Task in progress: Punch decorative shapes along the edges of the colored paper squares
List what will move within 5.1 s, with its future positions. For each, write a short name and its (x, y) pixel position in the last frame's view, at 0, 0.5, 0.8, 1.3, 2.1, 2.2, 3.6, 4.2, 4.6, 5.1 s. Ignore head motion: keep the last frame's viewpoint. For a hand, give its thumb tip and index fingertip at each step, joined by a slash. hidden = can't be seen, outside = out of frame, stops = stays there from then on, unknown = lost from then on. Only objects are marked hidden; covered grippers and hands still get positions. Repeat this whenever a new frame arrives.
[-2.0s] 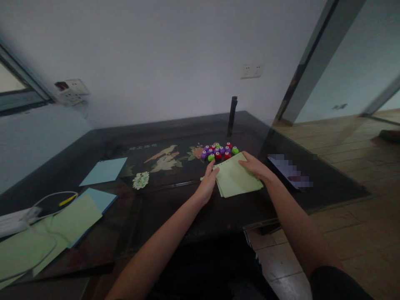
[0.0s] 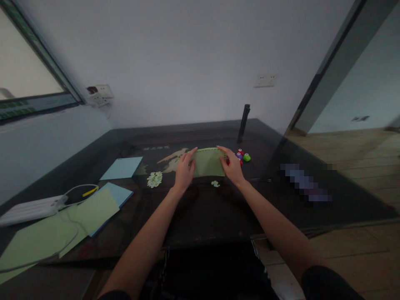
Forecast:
stack of green paper squares: (208, 163) (208, 163) (208, 164) (208, 164) (207, 163) (207, 163) (205, 174) (197, 188) (195, 191) (192, 197)
left hand: (194, 162)/(197, 149) (195, 162)/(197, 151) (195, 161)/(191, 150) (197, 161)/(196, 154) (196, 161)/(195, 155) (197, 162)/(194, 157) (188, 159)/(186, 150) (198, 163)/(201, 160) (196, 166)/(199, 166) (199, 177)/(202, 177)
right hand: (222, 158)/(217, 147) (222, 158)/(218, 149) (221, 158)/(222, 144) (217, 159)/(219, 153) (216, 161)/(218, 150) (216, 161)/(218, 150) (212, 167)/(211, 162) (202, 177)/(202, 173) (203, 172)/(206, 172) (211, 162)/(213, 166)

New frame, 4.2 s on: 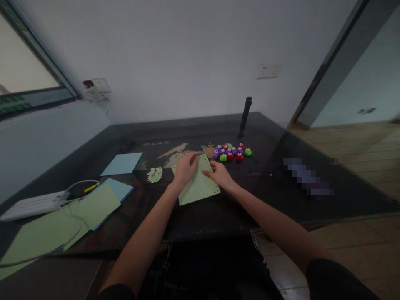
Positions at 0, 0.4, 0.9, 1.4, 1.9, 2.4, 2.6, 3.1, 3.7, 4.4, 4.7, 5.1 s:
stack of green paper squares: (198, 183) (195, 186) (193, 192) stops
bunch of colorful craft punches: (231, 152) (231, 152) (231, 152) (231, 152) (231, 152) (232, 148) (232, 151) (219, 152) (198, 157) stops
left hand: (198, 158)/(201, 155) (196, 161)/(200, 161) (200, 172)/(202, 172) (199, 173)/(201, 173) (203, 163)/(206, 162) (230, 149)/(229, 145) (230, 151)/(230, 145) (218, 151)/(217, 148) (197, 155)/(197, 152) stops
right hand: (203, 172)/(202, 168) (203, 167)/(206, 167) (212, 157)/(214, 161) (211, 162)/(211, 165) (228, 144)/(227, 147) (232, 146)/(231, 143) (232, 147)/(230, 144) (219, 151)/(219, 146) (199, 156)/(198, 150) stops

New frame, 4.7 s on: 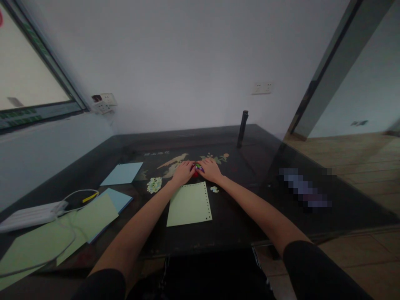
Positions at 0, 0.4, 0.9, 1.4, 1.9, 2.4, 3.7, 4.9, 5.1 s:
left hand: (195, 167)/(196, 164) (196, 167)/(197, 163) (192, 167)/(193, 163) (191, 164)/(192, 156) (216, 237)/(218, 234) (219, 245)/(213, 244) (218, 243)/(213, 243) stops
right hand: (197, 169)/(197, 163) (197, 168)/(198, 163) (193, 168)/(194, 162) (193, 166)/(195, 159) (217, 232)/(225, 228) (217, 242)/(225, 234) (215, 240)/(223, 233) stops

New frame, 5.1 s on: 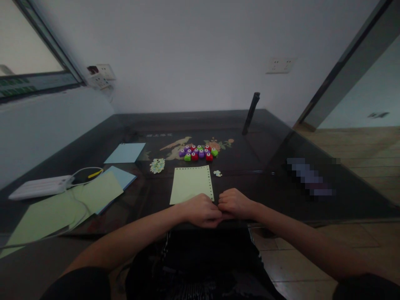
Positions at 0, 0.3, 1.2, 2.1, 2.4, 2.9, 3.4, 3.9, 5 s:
left hand: (219, 221)/(214, 221) (219, 220)/(214, 221) (219, 219)/(214, 220) (220, 218)/(214, 219) (219, 218)/(213, 219) (209, 208)/(203, 207) (196, 204)/(193, 200) (196, 200)/(194, 195) (201, 174)/(201, 162)
right hand: (216, 219)/(225, 213) (216, 219)/(224, 213) (216, 219)/(225, 212) (216, 220)/(224, 213) (216, 219)/(224, 212) (215, 210)/(223, 206) (211, 204)/(211, 197) (213, 196)/(213, 191) (207, 172)/(207, 162)

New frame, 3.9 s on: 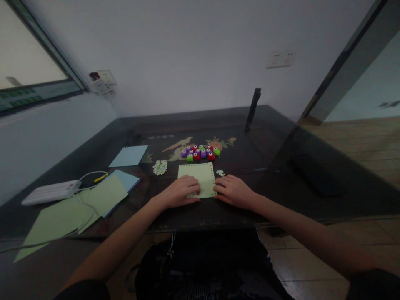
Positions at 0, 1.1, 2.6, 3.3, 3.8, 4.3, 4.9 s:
green paper square with punched edges: hidden (197, 180) (208, 156) (192, 144) (191, 145) (193, 147) (190, 144)
left hand: (200, 200)/(197, 196) (203, 174)/(203, 162) (198, 163)/(200, 163) (192, 156)/(191, 158) stops
right hand: (217, 196)/(216, 191) (209, 172)/(209, 162) (223, 146)/(225, 146) (218, 154)/(216, 151) (212, 159)/(211, 155) (214, 159)/(214, 156) (218, 150)/(217, 147)

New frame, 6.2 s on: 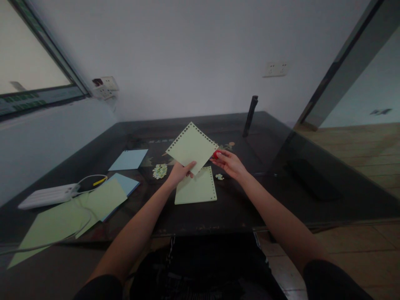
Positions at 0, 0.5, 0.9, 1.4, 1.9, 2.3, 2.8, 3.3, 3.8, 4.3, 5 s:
green paper square with punched edges: (192, 148) (193, 147) (194, 148) (199, 151) (202, 157) stops
red craft punch: (216, 154) (218, 154) (217, 154) (220, 156) (221, 165) stops
left hand: (196, 163)/(193, 167) (196, 164)/(195, 166) (198, 166)/(195, 169) (198, 168)/(190, 177) (199, 173)/(192, 180) stops
right hand: (216, 154)/(217, 152) (216, 155)/(217, 152) (216, 155)/(218, 153) (217, 158)/(221, 158) (220, 167)/(221, 167) stops

